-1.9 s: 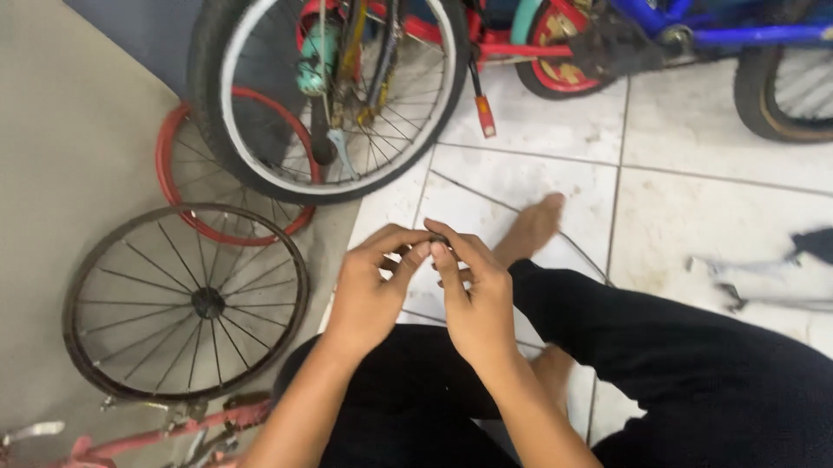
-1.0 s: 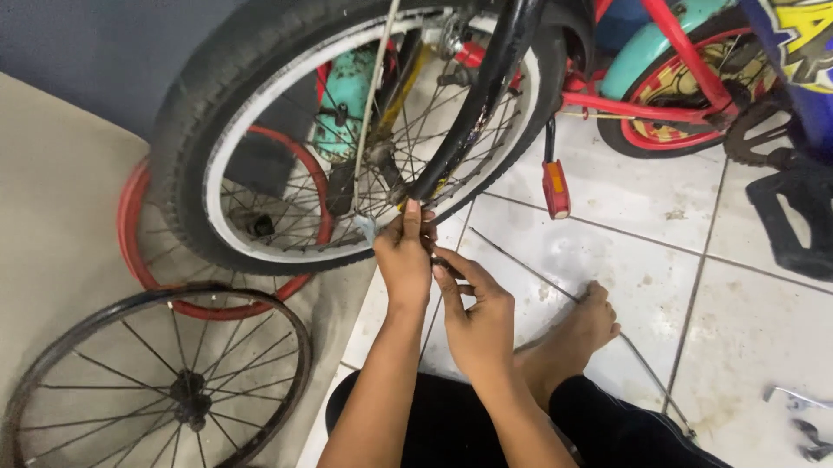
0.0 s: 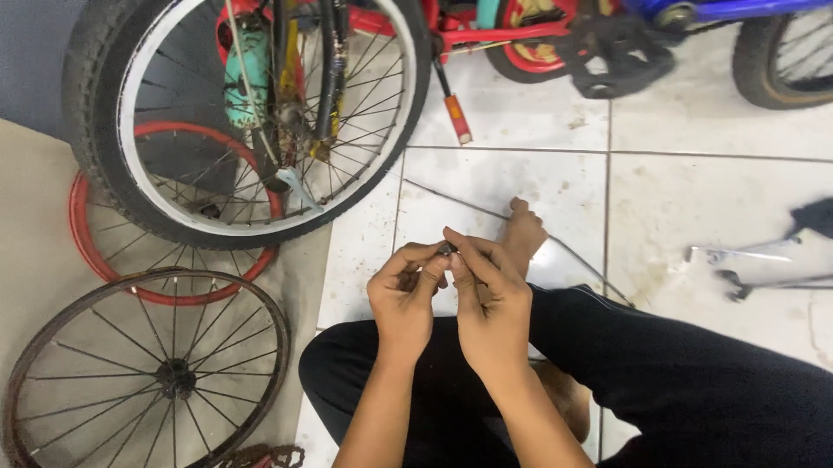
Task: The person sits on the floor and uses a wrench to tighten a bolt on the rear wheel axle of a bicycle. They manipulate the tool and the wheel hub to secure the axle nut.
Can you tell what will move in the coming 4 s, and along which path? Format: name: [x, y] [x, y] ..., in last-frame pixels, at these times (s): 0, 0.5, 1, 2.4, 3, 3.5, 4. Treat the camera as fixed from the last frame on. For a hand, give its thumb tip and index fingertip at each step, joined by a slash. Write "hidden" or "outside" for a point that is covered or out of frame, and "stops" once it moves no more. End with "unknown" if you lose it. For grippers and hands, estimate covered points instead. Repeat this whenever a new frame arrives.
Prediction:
dark offset ring wrench: [791, 286] [791, 286] [791, 286] [791, 286] [781, 301] [737, 305] [715, 317]
shiny offset ring wrench: [789, 281] [789, 281] [789, 281] [789, 281] [780, 290] [748, 290] [728, 288]
small dark bolt: [446, 250] [528, 344] [576, 425] [748, 346] [739, 295] [736, 299] [730, 297]
left hand: [444, 255]/[443, 250] [528, 344]/[520, 338] [586, 428]/[576, 414] [766, 356]/[734, 349] [758, 302]/[725, 303] [750, 303]/[724, 304] [743, 303]/[716, 301]
right hand: [459, 256]/[450, 231] [556, 374]/[531, 331] [610, 458]/[582, 400] [741, 344]/[741, 321] [719, 303]/[728, 276] [697, 295]/[694, 283] [683, 298]/[686, 296]

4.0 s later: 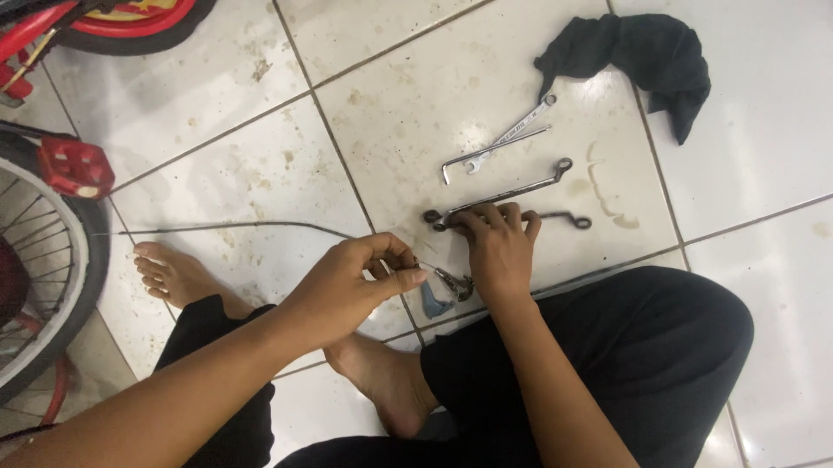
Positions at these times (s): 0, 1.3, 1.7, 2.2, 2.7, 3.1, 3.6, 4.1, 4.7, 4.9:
dark offset ring wrench: [515, 217] outside outside outside outside outside outside outside outside outside
left hand: [421, 274]/[414, 271] outside outside outside outside outside outside outside outside/[14, 346] [9, 327]/[50, 326]
right hand: [460, 226]/[463, 221] outside outside outside outside outside outside outside outside outside

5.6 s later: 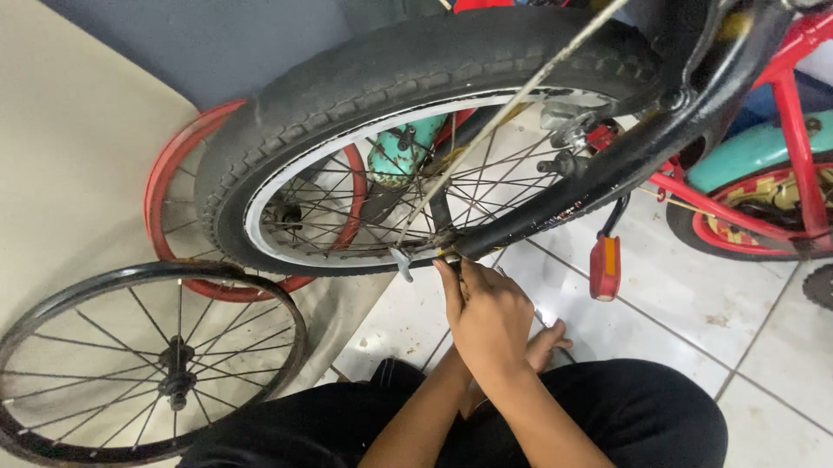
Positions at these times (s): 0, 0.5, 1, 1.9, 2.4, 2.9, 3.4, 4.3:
dark offset ring wrench: [454, 264] [436, 312] [399, 292] [447, 257] [447, 267] [389, 311] [432, 277] [382, 327]
left hand: [490, 267]/[456, 272] [448, 308]/[437, 308] [417, 293]/[389, 313] [450, 266]/[443, 262] [465, 292]/[454, 291] [410, 309]/[390, 322] [450, 282]/[443, 291] [418, 302]/[401, 319]
right hand: [447, 268]/[470, 266] [454, 267]/[441, 281] [457, 247]/[433, 255] [438, 256]/[455, 250] [436, 273]/[458, 258] [456, 250]/[426, 255] [436, 255]/[437, 256] [440, 257]/[457, 259]

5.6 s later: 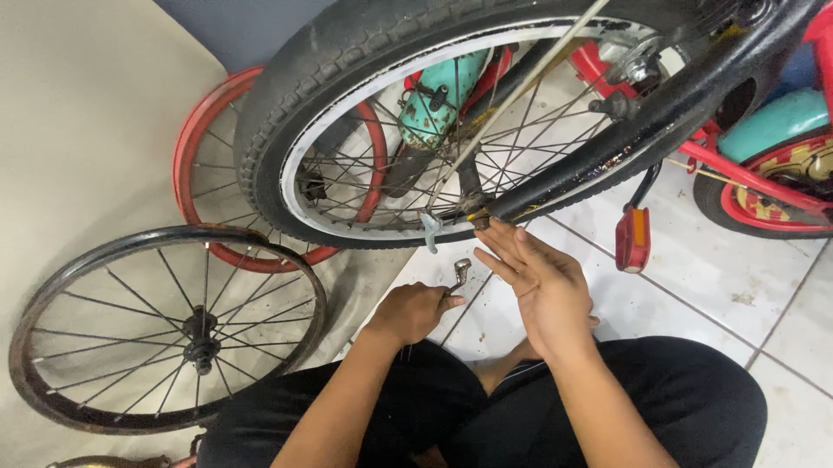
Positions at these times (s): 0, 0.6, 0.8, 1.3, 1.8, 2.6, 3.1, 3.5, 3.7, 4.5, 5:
left hand: [460, 292]/[445, 298] [461, 294]/[444, 296] [460, 296]/[443, 302] [459, 298]/[437, 311] [458, 299]/[437, 311] [458, 301]/[429, 325] [456, 304]/[431, 322] [457, 306]/[435, 317] stops
right hand: [518, 233]/[495, 220] [513, 256]/[499, 226] [532, 247]/[504, 233] [481, 221]/[471, 230] [481, 222]/[468, 236] [472, 229]/[475, 240] [476, 223]/[469, 243] [495, 224]/[461, 240] [489, 224]/[461, 238] [469, 238]/[490, 232] [482, 260]/[492, 227]

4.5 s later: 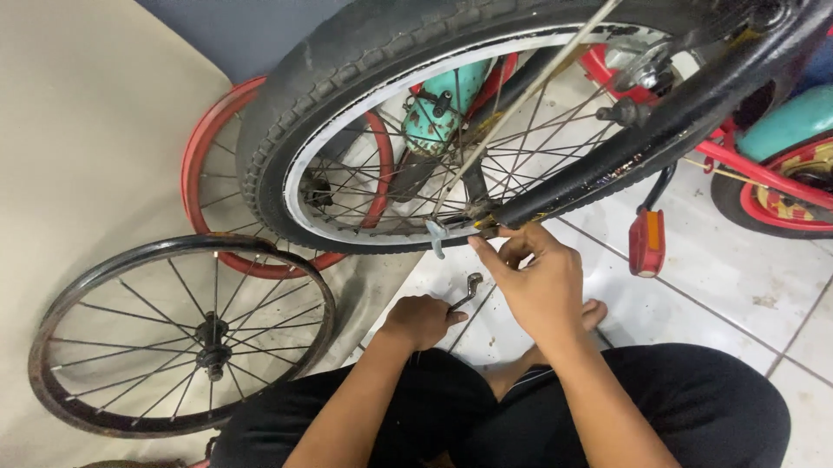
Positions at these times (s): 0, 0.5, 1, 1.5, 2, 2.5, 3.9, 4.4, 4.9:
right hand: [476, 245]/[497, 238] [490, 267]/[499, 234] [516, 254]/[494, 235] [537, 235]/[498, 230] [563, 227]/[503, 230] [555, 231]/[501, 231] [498, 235]/[469, 234] [497, 236]/[481, 235] [503, 236]/[496, 236]

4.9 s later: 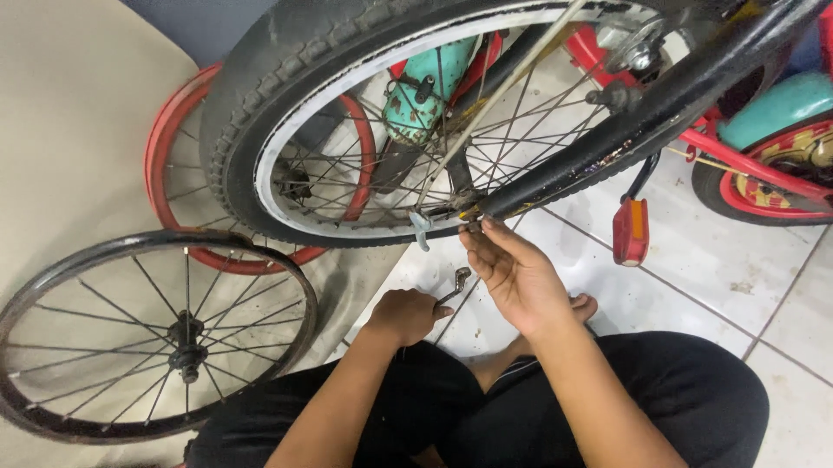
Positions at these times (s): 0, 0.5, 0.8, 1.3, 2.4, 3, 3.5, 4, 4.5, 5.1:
left hand: [450, 305]/[428, 320] [450, 305]/[427, 315] [451, 306]/[428, 314] [451, 306]/[428, 318] [449, 307]/[426, 322] [451, 310]/[428, 320] [453, 294]/[430, 305] [459, 303]/[442, 302] [436, 304]/[428, 306] [458, 305]/[468, 276]
right hand: [489, 228]/[482, 227] [487, 224]/[478, 221] [485, 220]/[470, 219] [489, 227]/[478, 225] [491, 223]/[482, 222] [478, 232]/[475, 219] [476, 241]/[474, 222] [481, 260]/[476, 266] [485, 284]/[485, 281] [491, 299]/[487, 291]

